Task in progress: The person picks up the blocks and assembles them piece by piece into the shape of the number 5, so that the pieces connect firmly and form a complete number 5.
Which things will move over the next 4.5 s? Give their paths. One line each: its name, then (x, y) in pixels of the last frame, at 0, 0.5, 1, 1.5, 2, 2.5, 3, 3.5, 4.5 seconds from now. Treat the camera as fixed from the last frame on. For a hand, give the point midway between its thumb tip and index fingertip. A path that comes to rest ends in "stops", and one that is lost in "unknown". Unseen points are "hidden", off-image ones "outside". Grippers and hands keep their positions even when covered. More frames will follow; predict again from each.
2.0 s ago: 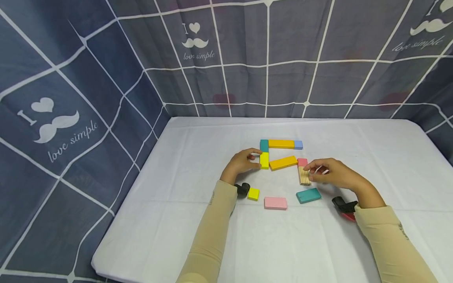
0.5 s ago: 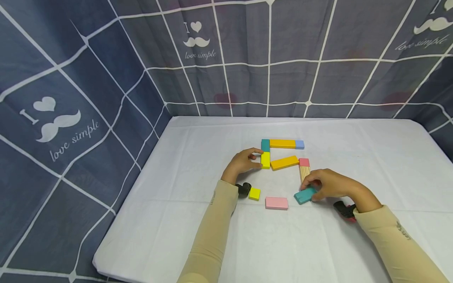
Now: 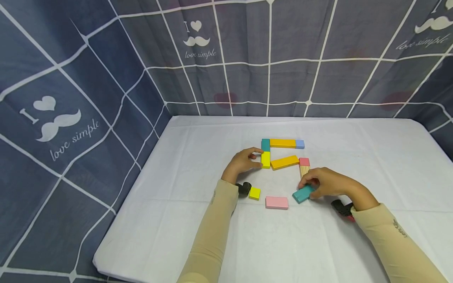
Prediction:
right hand: (305, 197) (304, 195) (304, 196) (302, 194) (296, 189) (286, 189) (283, 199) (282, 207) (287, 202)

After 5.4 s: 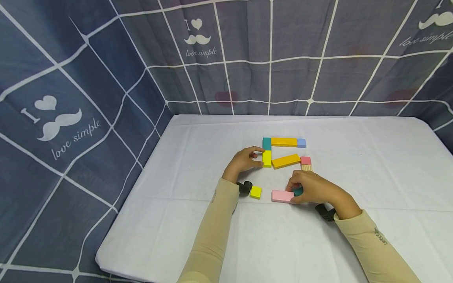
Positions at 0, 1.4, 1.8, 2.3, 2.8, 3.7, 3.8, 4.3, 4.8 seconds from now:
small yellow square block: (256, 193) (256, 193) (256, 193) (256, 193) (256, 193) (259, 194) (261, 194) (266, 194) (267, 195)
left hand: (264, 158) (262, 154) (265, 160) (260, 177) (255, 189) (254, 196) (255, 196) (259, 197) (261, 197)
right hand: (289, 201) (316, 178) (329, 185) (345, 197) (359, 210) (358, 213) stops

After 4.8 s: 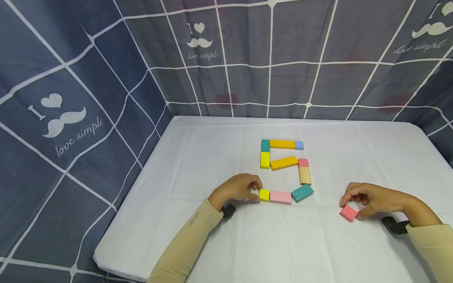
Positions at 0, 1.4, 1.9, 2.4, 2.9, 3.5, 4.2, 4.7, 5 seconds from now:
small coral pink square block: (349, 213) (335, 197) (325, 190) (316, 186) (306, 182) (295, 176) (284, 173) (276, 173) (272, 175)
right hand: (352, 215) (340, 198) (330, 193) (320, 189) (309, 185) (298, 178) (287, 174) (278, 175) (274, 176)

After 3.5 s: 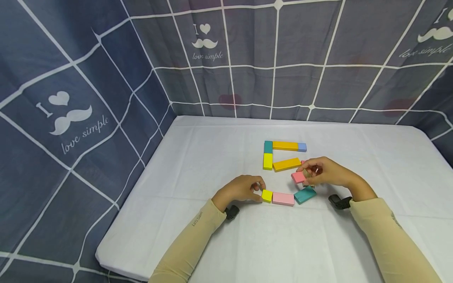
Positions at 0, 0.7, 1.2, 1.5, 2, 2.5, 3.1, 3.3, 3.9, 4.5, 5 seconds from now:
small coral pink square block: (299, 178) (288, 174) (280, 174) (276, 176) (272, 179) stops
left hand: (261, 199) (262, 198) (262, 198) (261, 198) (261, 198) (262, 198) (262, 198) (262, 198) (263, 198) (260, 190) (270, 181)
right hand: (302, 179) (290, 176) (281, 177) (277, 177) (273, 179) (273, 181) (287, 175) (297, 174) (311, 186) (310, 193) (310, 193)

